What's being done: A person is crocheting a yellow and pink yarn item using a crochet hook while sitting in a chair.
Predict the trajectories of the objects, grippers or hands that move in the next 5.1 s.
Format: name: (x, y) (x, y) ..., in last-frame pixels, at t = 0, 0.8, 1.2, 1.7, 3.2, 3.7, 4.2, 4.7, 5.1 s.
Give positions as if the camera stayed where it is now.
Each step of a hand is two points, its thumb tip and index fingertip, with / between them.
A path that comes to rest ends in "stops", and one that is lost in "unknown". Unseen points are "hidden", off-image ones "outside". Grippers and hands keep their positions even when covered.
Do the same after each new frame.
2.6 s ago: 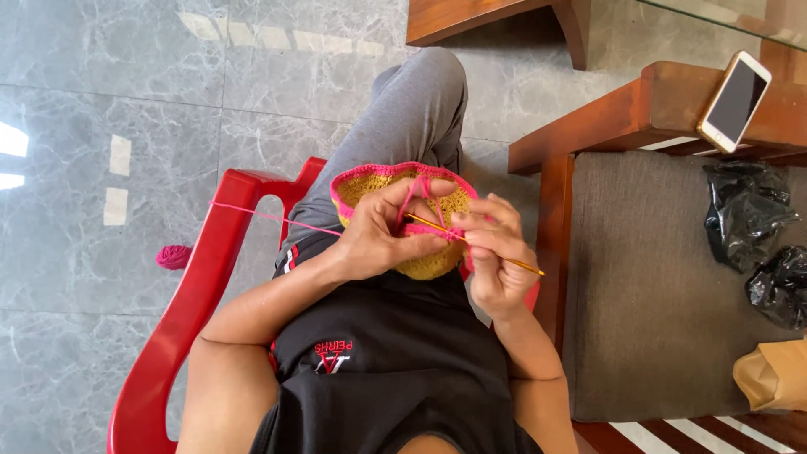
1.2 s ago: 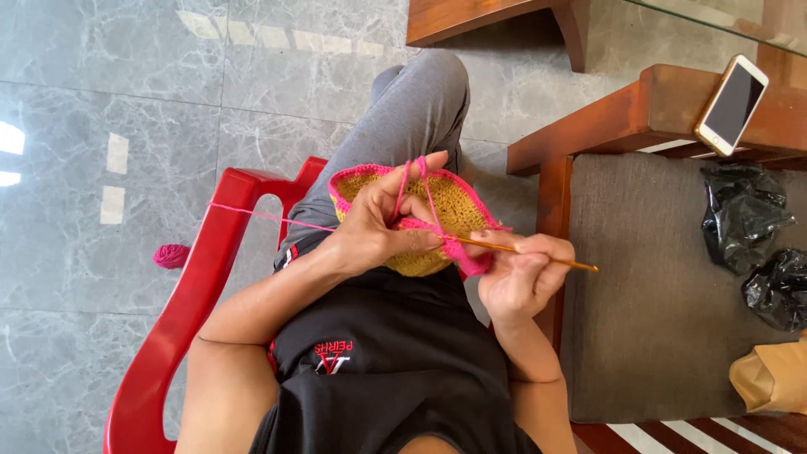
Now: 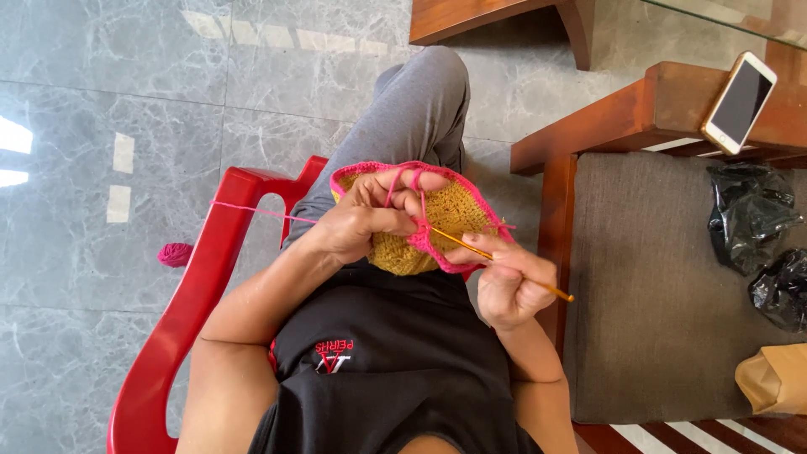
yellow and pink crochet piece: (416, 218) (418, 218) (408, 222) (412, 220) (377, 229) stops
gold crochet hook: (499, 262) (487, 271) (504, 232) (501, 248) (489, 198) (495, 234) (509, 221) (516, 240) (483, 254)
left hand: (418, 228)/(440, 176) (404, 231)/(435, 191) (439, 230)/(445, 178) (427, 236)/(448, 184) (462, 232)/(465, 145) (458, 232)/(454, 153) (435, 226)/(443, 171) (438, 223)/(438, 172) (443, 212)/(439, 168)
right hand: (517, 276)/(503, 260) (497, 281)/(495, 270) (529, 232)/(516, 231) (518, 258)/(509, 247) (503, 188)/(487, 190) (499, 236)/(496, 234) (543, 215)/(524, 216) (530, 231)/(522, 235) (483, 243)/(475, 238)

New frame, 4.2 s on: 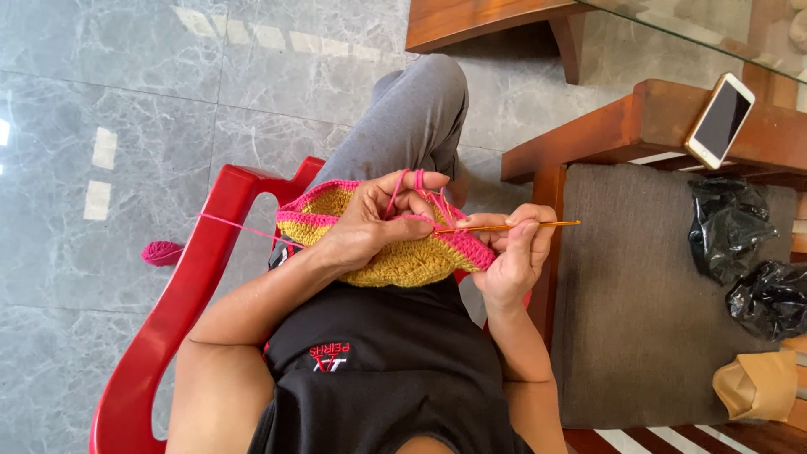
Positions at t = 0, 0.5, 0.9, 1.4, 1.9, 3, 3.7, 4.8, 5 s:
yellow and pink crochet piece: (385, 235) (383, 234) (379, 232) (381, 232) (385, 231) (383, 225) (382, 229) (380, 168) (387, 163)
gold crochet hook: (507, 227) (514, 246) (482, 258) (492, 262) (489, 227) (462, 231) (490, 240) (457, 200) (472, 195)
left hand: (434, 230)/(443, 176) (437, 226)/(439, 177) (443, 216)/(440, 172) (428, 218)/(430, 185) (445, 231)/(448, 208) (457, 247)/(443, 155) (447, 238)/(452, 174) (415, 224)/(394, 219) (409, 217)/(384, 206)
right hand: (540, 222)/(521, 222) (527, 237)/(519, 240) (481, 247)/(473, 242) (499, 255)/(493, 256) (502, 227)/(488, 226) (455, 247)/(455, 243) (512, 241)/(500, 240) (468, 187)/(458, 192) (484, 185)/(474, 190)

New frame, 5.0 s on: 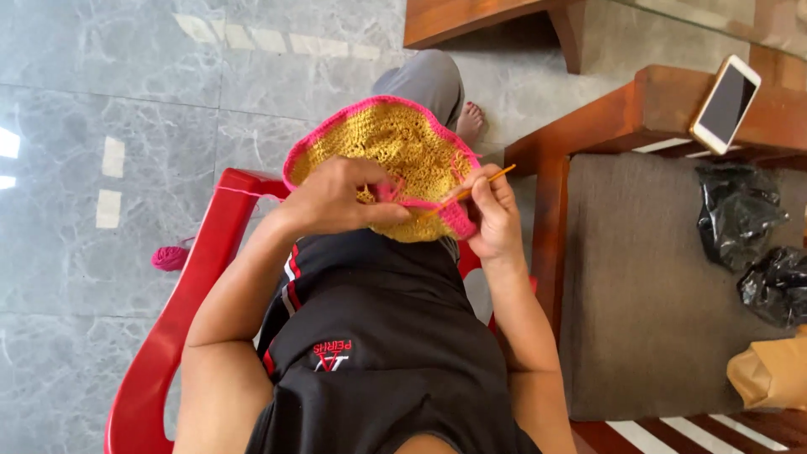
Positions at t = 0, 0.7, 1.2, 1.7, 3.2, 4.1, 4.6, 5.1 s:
yellow and pink crochet piece: (382, 161) (383, 169) (385, 169) (387, 175) (385, 179) (383, 186) stops
gold crochet hook: (469, 190) (455, 211) (437, 213) (478, 232) (471, 228) (471, 242) (481, 226) (481, 228)
left hand: (405, 214)/(380, 204) (437, 214)/(364, 118) (436, 227)/(381, 126) (421, 226)/(402, 134) (420, 239)/(417, 157) (409, 238)/(418, 158) (406, 240)/(422, 170) (400, 237)/(424, 175)
right hand: (480, 180)/(471, 185) (463, 209)/(454, 207) (431, 225)/(429, 220) (492, 236)/(481, 226) (484, 234)/(472, 225) (479, 253)/(469, 245) (502, 228)/(488, 226) (504, 232)/(489, 227)

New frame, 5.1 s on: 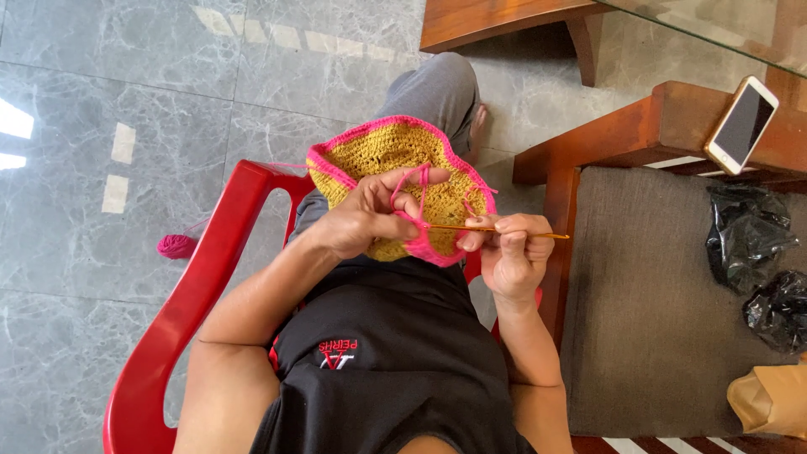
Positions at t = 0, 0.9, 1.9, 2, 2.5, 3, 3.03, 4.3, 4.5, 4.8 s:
gold crochet hook: (497, 231) (494, 224) (500, 222) (500, 225) (452, 237) (501, 261) (503, 257) (463, 229) (467, 235) (498, 255)
left hand: (416, 235)/(443, 174) (445, 233)/(440, 149) (422, 237)/(432, 169) (421, 237)/(432, 171) (441, 229)/(435, 157) (427, 223)/(432, 171) (427, 222)/(432, 171) (457, 232)/(423, 140) (450, 235)/(422, 126) (435, 224)/(421, 139)
right hand: (521, 236)/(504, 230) (502, 219)/(486, 217) (524, 216)/(506, 216) (524, 221)/(505, 219) (444, 243)/(444, 241) (509, 258)/(483, 250) (514, 251)/(490, 250) (454, 234)/(452, 226) (461, 238)/(459, 232) (508, 264)/(499, 251)

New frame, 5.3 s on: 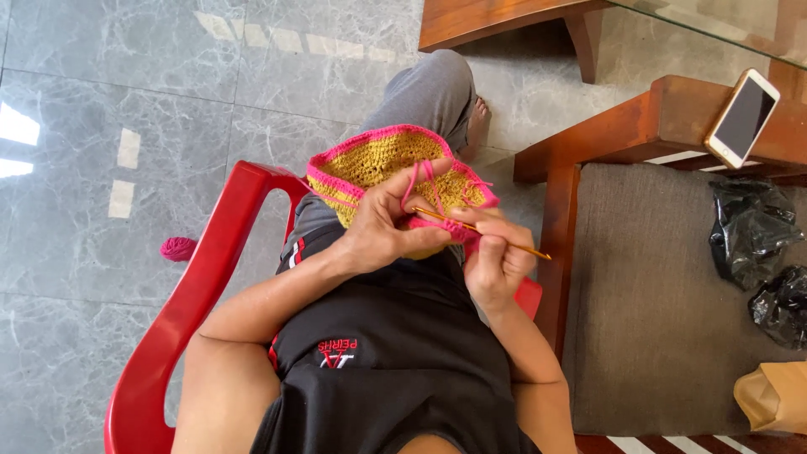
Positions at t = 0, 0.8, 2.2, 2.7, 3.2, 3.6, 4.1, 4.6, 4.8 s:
gold crochet hook: (482, 232) (492, 237) (494, 256) (487, 226) (478, 225) (497, 226) (462, 258) (461, 247) (485, 260)
left hand: (445, 238)/(443, 164) (458, 244)/(415, 126) (419, 237)/(440, 160) (448, 236)/(444, 148) (435, 233)/(435, 156) (422, 235)/(435, 176) (430, 221)/(432, 162) (429, 222)/(434, 170) (424, 218)/(432, 184)
right hand: (500, 239)/(485, 230) (506, 242)/(497, 235) (502, 265)/(494, 256) (500, 229)/(491, 225) (475, 230)/(472, 224) (522, 222)/(506, 222) (449, 251)/(457, 247) (464, 265)/(467, 251) (482, 265)/(481, 254)

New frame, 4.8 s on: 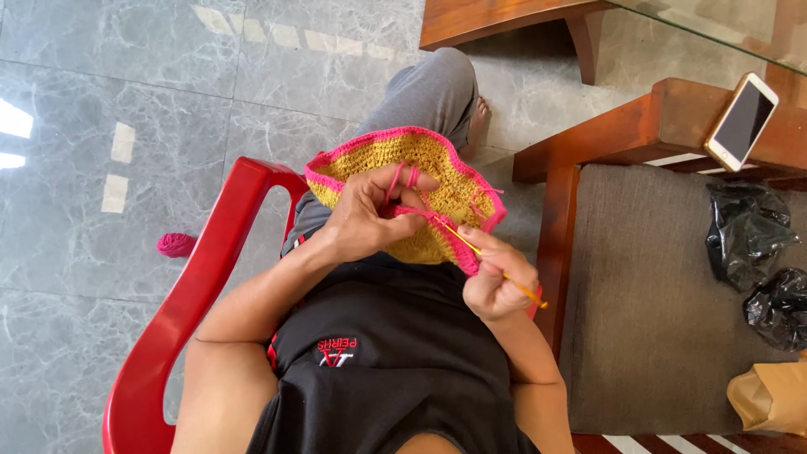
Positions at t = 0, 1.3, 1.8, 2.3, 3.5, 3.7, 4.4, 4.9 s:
gold crochet hook: (488, 260) (481, 272) (484, 272) (465, 233) (475, 261) (476, 265) (485, 265) (478, 236)
left hand: (427, 217)/(435, 183) (432, 220)/(408, 206) (437, 216)/(412, 209) (442, 219)/(422, 147) (432, 206)/(443, 159) (429, 212)/(453, 181) (441, 216)/(440, 166) (446, 205)/(431, 141)
right hand: (486, 265)/(484, 254) (474, 286)/(482, 273) (472, 281)/(477, 268) (459, 242)/(460, 233) (466, 269)/(472, 258) (467, 272)/(470, 263) (483, 264)/(480, 268) (469, 240)/(471, 228)

